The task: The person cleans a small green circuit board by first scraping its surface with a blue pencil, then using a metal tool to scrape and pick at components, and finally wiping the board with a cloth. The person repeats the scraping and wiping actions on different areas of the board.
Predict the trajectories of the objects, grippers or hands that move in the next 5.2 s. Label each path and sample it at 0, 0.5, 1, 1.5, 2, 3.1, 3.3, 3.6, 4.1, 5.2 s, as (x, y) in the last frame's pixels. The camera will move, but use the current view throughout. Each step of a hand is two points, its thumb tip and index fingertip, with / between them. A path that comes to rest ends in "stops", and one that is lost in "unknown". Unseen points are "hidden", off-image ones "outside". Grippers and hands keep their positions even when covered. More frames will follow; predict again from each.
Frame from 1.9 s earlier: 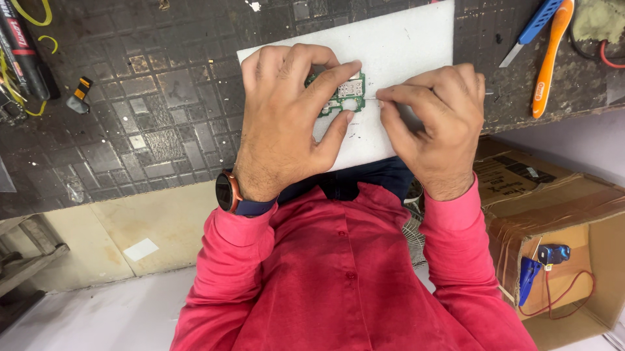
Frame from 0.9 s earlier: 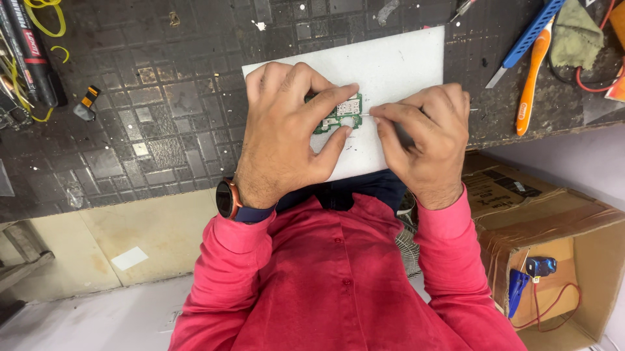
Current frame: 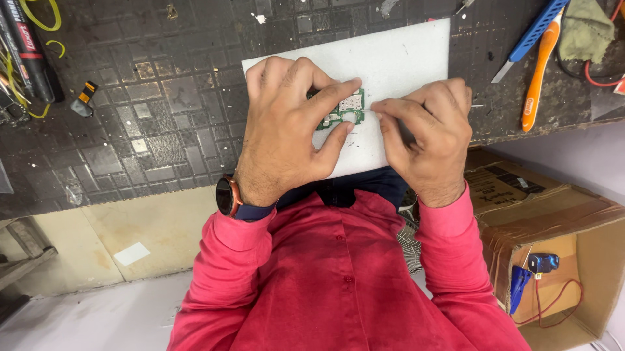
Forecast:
metal tweezers: (424, 108) (423, 108) (423, 109) (412, 141) (405, 151) (415, 132) (413, 134) (414, 134) (416, 131) (420, 109)

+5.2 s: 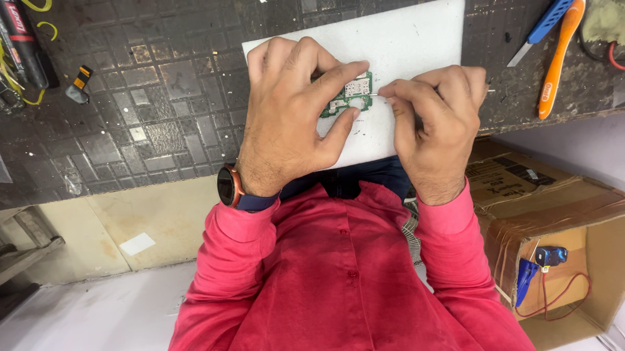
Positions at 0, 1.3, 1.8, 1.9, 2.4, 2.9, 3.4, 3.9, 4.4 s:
metal tweezers: (430, 94) (430, 95) (431, 95) (432, 95) (429, 101) (424, 80) (424, 108) (418, 137) (411, 149)
left hand: (353, 113)/(363, 65) (355, 113)/(358, 72) (354, 112)/(359, 76) (354, 113)/(358, 78) (354, 109)/(348, 77) (356, 118)/(351, 68) (357, 115)/(347, 74) (360, 114)/(347, 79) (362, 116)/(345, 80)
right hand: (398, 94)/(390, 94) (389, 94)/(386, 97) (396, 98)/(392, 96) (399, 96)/(395, 96) (394, 99)/(399, 93) (398, 105)/(380, 95) (398, 95)/(396, 89) (387, 115)/(388, 100) (383, 120)/(387, 106)

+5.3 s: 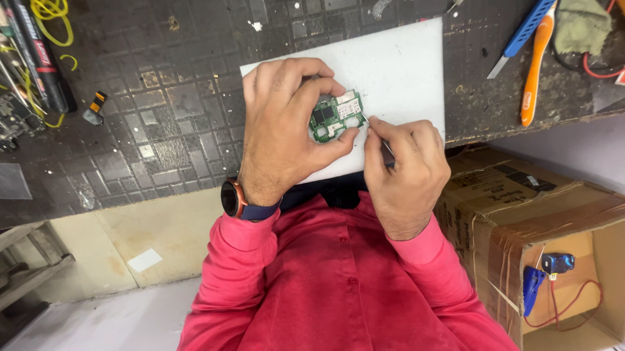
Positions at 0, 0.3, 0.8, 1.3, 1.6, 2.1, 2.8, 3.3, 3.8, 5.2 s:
metal tweezers: (396, 159) (399, 160) (399, 160) (397, 159) (397, 160) (397, 161) (394, 159) (393, 161) (399, 159) (418, 110)
right hand: (371, 131)/(375, 119) (373, 131)/(376, 120) (374, 128)/(377, 119) (370, 131)/(374, 120) (369, 132)/(373, 120) (367, 131)/(371, 124) (367, 128)/(375, 130) (369, 130)/(374, 127) (377, 136)/(383, 126) (387, 111)/(383, 108)

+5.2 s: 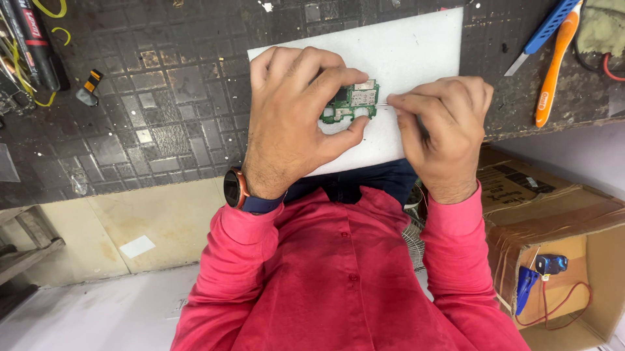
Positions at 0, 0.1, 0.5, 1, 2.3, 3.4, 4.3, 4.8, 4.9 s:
metal tweezers: (434, 107) (435, 107) (434, 108) (435, 106) (435, 102) (434, 106) (419, 144) stops
left hand: (362, 119)/(358, 80) (362, 119)/(358, 80) (362, 119)/(358, 81) (363, 120)/(358, 82) (369, 193)/(352, 153) (389, 212)/(373, 145) (368, 115)/(361, 72) stops
right hand: (400, 106)/(397, 103) (400, 108)/(397, 107) (398, 111)/(392, 109) (399, 111)/(392, 105) (403, 107)/(399, 107) (404, 106)/(401, 105) (394, 121)/(396, 111) (392, 123)/(399, 116) (393, 124)/(401, 118)

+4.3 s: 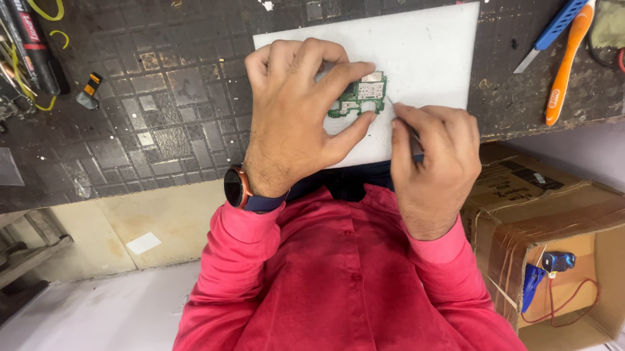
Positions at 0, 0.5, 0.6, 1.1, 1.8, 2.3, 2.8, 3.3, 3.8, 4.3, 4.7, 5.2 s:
small green circuit board: (356, 94) (355, 93) (355, 94) (356, 93) (357, 95) (358, 95) (357, 99) (356, 102) stops
metal tweezers: (423, 145) (421, 148) (421, 149) (421, 149) (419, 151) (423, 154) (428, 149) (570, 155) (524, 49) (525, 72) (476, 119) (465, 123)
left hand: (370, 116)/(363, 72) (366, 115)/(361, 72) (367, 116)/(362, 73) (368, 116)/(363, 72) (367, 116)/(362, 76) (367, 117)/(361, 75) (366, 120)/(360, 77) (372, 116)/(369, 82) (371, 117)/(377, 88) (371, 125)/(370, 84) stops
right hand: (397, 122)/(400, 112) (395, 124)/(402, 117) (396, 124)/(404, 119) (396, 125)/(400, 118) (396, 122)/(398, 116) (404, 122)/(408, 114) (411, 122)/(411, 109) (612, 156)/(567, 152) (478, 87)/(496, 61) (481, 78)/(482, 76) (432, 106)/(439, 98) (426, 105)/(430, 100)

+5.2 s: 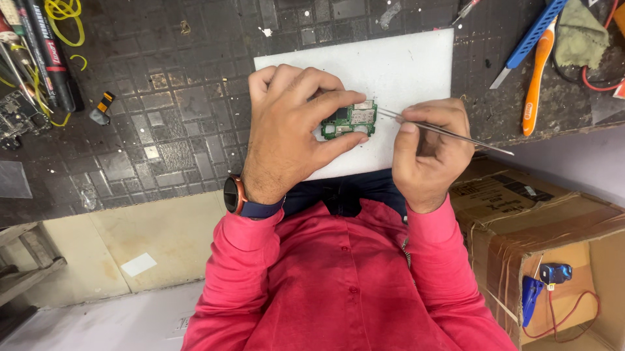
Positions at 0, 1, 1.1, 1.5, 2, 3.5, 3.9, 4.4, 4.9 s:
metal tweezers: (444, 133) (462, 122) (460, 124) (454, 124) (432, 130) (464, 122) (450, 57) (432, 34) (432, 34)
olive green cloth: (580, 38) (580, 38) (580, 38) (580, 38) (580, 38) (580, 38) (580, 38) (593, 41) (611, 89)
left hand: (363, 138)/(357, 100) (346, 126)/(349, 106) (345, 127)/(351, 107) (357, 144)/(356, 98) (358, 139)/(354, 101) (351, 118)/(362, 91) (352, 118)/(362, 94) (345, 112)/(360, 92) (318, 120)/(355, 70)
right hand: (409, 118)/(413, 113) (426, 112)/(428, 108) (423, 114)/(426, 109) (417, 115)/(424, 108) (395, 121)/(399, 116) (429, 120)/(416, 131) (436, 59)/(451, 81) (585, 38)/(606, 24) outside

